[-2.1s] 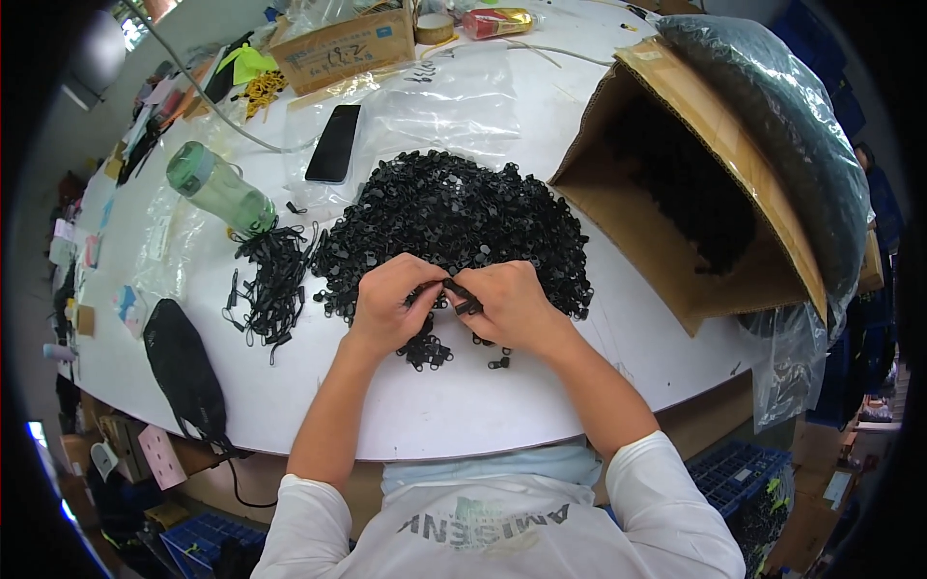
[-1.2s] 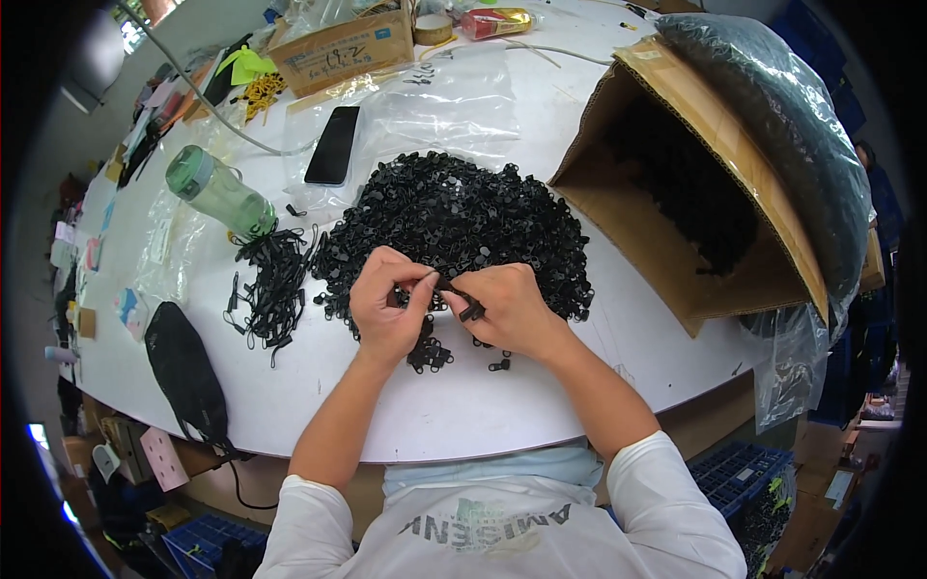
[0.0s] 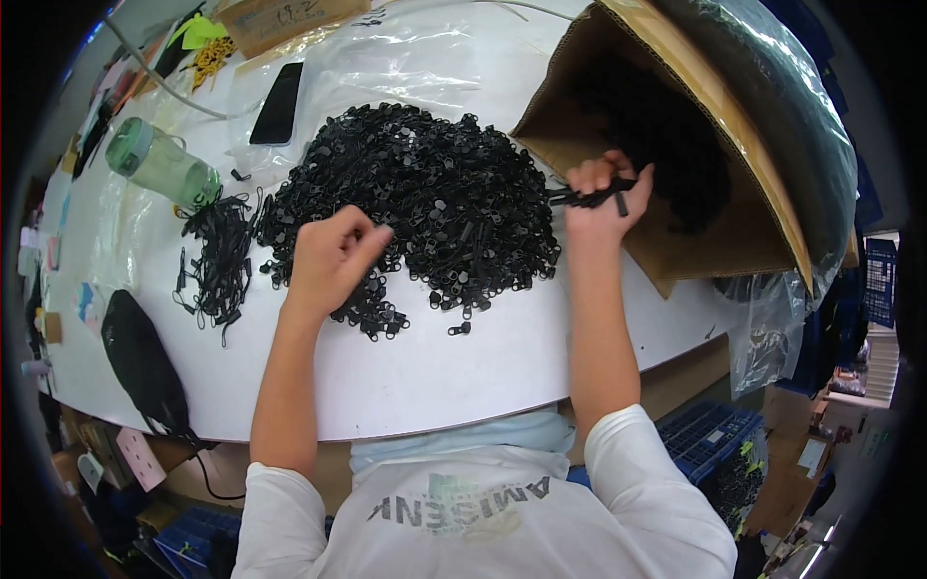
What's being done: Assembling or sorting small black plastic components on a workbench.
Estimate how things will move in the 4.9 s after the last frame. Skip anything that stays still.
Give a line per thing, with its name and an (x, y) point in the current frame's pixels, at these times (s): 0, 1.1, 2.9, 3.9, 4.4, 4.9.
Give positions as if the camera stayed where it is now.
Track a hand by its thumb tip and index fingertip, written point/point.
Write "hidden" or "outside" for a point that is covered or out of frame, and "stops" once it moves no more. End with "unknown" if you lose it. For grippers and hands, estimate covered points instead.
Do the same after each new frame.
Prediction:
black zipper pull with cord: hidden hidden (425, 250) (415, 276) (412, 279) (419, 256)
left hand: (376, 236)/(361, 241) (380, 233)/(374, 233) (379, 228)/(372, 232) (388, 236)/(377, 246) (396, 244)/(387, 254) (386, 229)/(386, 252)
right hand: (645, 159)/(604, 153) (444, 192)/(461, 214) (416, 242)/(409, 211) (418, 259)/(415, 255) (415, 264)/(419, 262) (399, 252)/(417, 251)

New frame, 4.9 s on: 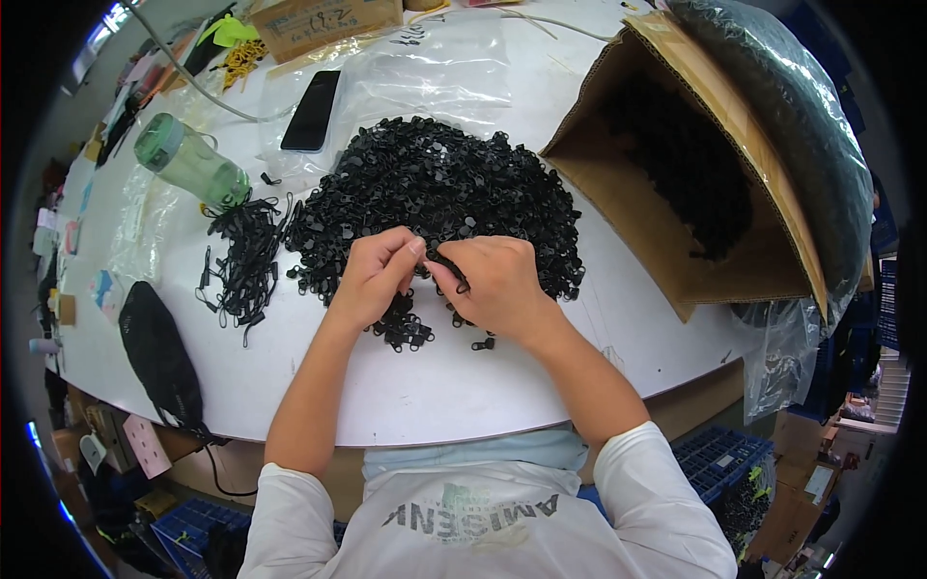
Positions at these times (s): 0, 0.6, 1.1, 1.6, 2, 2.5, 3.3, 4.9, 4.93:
black zipper pull with cord: (450, 271) (450, 276) (450, 267) (454, 270) (462, 276) (459, 279) (609, 221) hidden hidden
left hand: (419, 241)/(418, 264) (427, 245)/(437, 245) (424, 258)/(432, 241) (434, 260)/(440, 247) (448, 277)/(444, 275) (434, 263)/(429, 262) (390, 214)/(390, 229) (403, 232)/(400, 232) (404, 234)/(402, 233)
right hand: (432, 265)/(450, 265) (431, 278)/(442, 267) (435, 265)/(442, 253) (450, 266)/(462, 266) (450, 278)/(465, 272) (446, 284)/(460, 280) (645, 173)/(615, 183) (466, 238)/(459, 229) (465, 240)/(460, 232)

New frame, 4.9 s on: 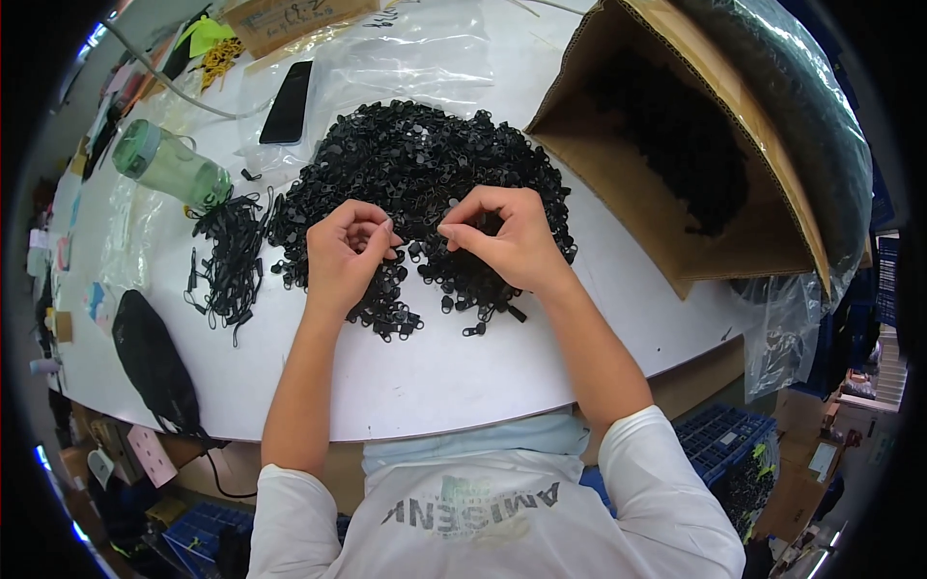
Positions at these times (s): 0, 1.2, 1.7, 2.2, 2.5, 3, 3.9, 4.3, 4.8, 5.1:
left hand: (387, 220)/(385, 220) (404, 232)/(400, 232) (404, 232)/(400, 233) (403, 233)/(401, 234) (399, 219)/(399, 220) (398, 227)/(393, 229) (396, 230)/(397, 225) (399, 243)/(401, 233) (403, 231)/(402, 226) (405, 238)/(395, 241)
right hand: (450, 223)/(444, 215) (479, 217)/(458, 217) (472, 195)/(459, 196) (452, 214)/(444, 215) (440, 236)/(459, 242) (404, 278)/(417, 264) (440, 227)/(440, 222) (435, 240)/(433, 232) (429, 245)/(436, 241) (430, 248)/(435, 245)

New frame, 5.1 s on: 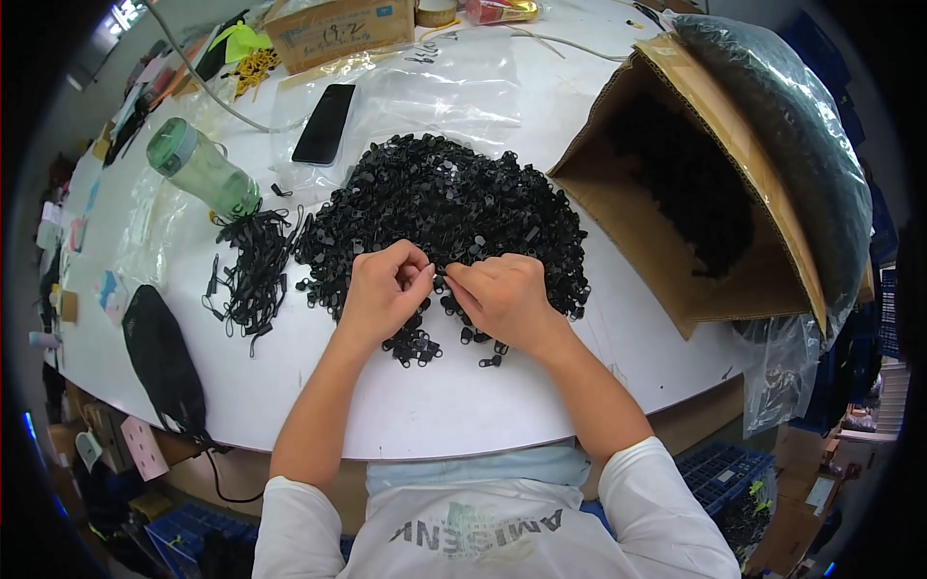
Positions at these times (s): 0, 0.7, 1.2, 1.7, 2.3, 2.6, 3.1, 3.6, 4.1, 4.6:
black zipper pull with cord: hidden hidden (463, 288) (467, 292) (462, 297) (464, 295) (463, 306) (448, 289) (453, 282) (445, 274)
left hand: (430, 269)/(420, 271) (445, 277)/(437, 282) (451, 273)/(445, 283) (445, 272)/(444, 285) (443, 266)/(451, 262) (443, 274)/(454, 263) (443, 280)/(445, 278) (432, 283)/(440, 272) (432, 279)/(439, 269) (436, 279)/(444, 261)
right hand: (453, 281)/(458, 278) (456, 290)/(466, 293) (451, 289)/(467, 289) (451, 289)/(461, 284) (448, 301)/(457, 294) (446, 298)/(460, 292) (444, 312)/(455, 302) (444, 295)/(459, 289) (446, 289)/(461, 282) (446, 280)/(456, 275)

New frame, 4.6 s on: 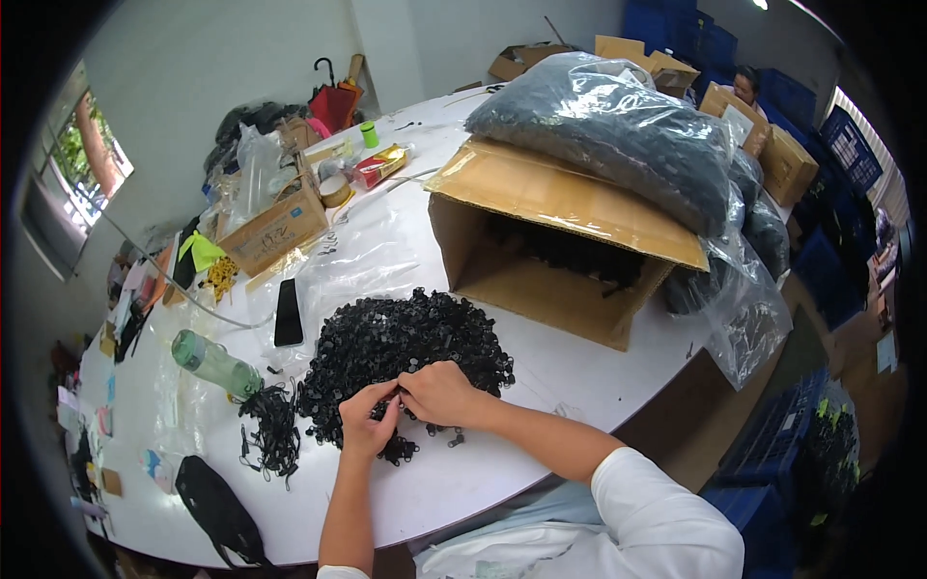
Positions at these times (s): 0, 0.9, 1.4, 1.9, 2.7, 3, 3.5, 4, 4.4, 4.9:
black zipper pull with cord: (401, 392) (395, 397) (403, 397) (409, 403) (509, 322) hidden hidden hidden hidden hidden
left hand: (396, 398)/(394, 384) (381, 388)/(375, 389) (369, 386)/(374, 389) (359, 380)/(370, 398) (330, 373)/(345, 392) (364, 382)/(366, 390) (383, 389)/(375, 397) (404, 406)/(390, 399) (397, 402)/(390, 397) (386, 401)/(378, 399)
right hand: (405, 397)/(412, 391) (393, 402)/(412, 402) (395, 399)/(409, 397) (396, 406)/(407, 403) (520, 266)/(516, 274) (446, 308)/(447, 312) (425, 342)/(431, 340) (455, 356)/(458, 341) (449, 344)/(459, 343) (438, 330)/(451, 343)

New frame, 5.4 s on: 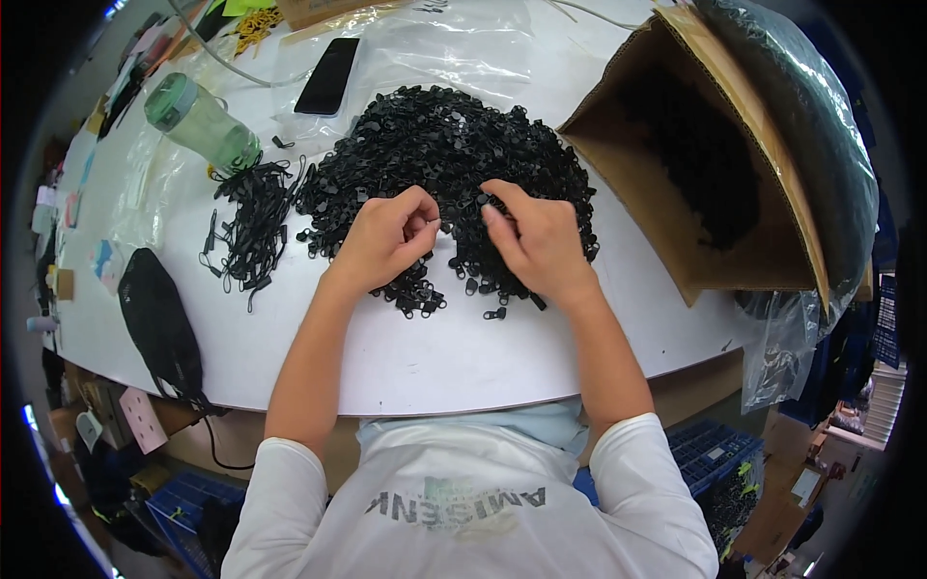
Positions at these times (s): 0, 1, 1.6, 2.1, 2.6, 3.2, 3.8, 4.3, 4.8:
black zipper pull with cord: hidden hidden hidden (454, 231) (478, 249) (467, 249) (465, 244) (461, 232) (463, 236)
left hand: (433, 229)/(427, 221) (457, 236)/(446, 238) (455, 228)/(444, 234) (440, 212)/(439, 232) (456, 213)/(463, 220) (446, 246)/(462, 227) (449, 243)/(458, 228) (443, 213)/(440, 206) (442, 215)/(439, 210)
right hand: (490, 208)/(495, 199) (470, 254)/(481, 259) (472, 247)/(475, 243) (453, 244)/(468, 240) (467, 251)/(481, 251) (467, 254)/(484, 253) (468, 252)/(488, 253) (463, 244)/(480, 246) (462, 247)/(481, 258)

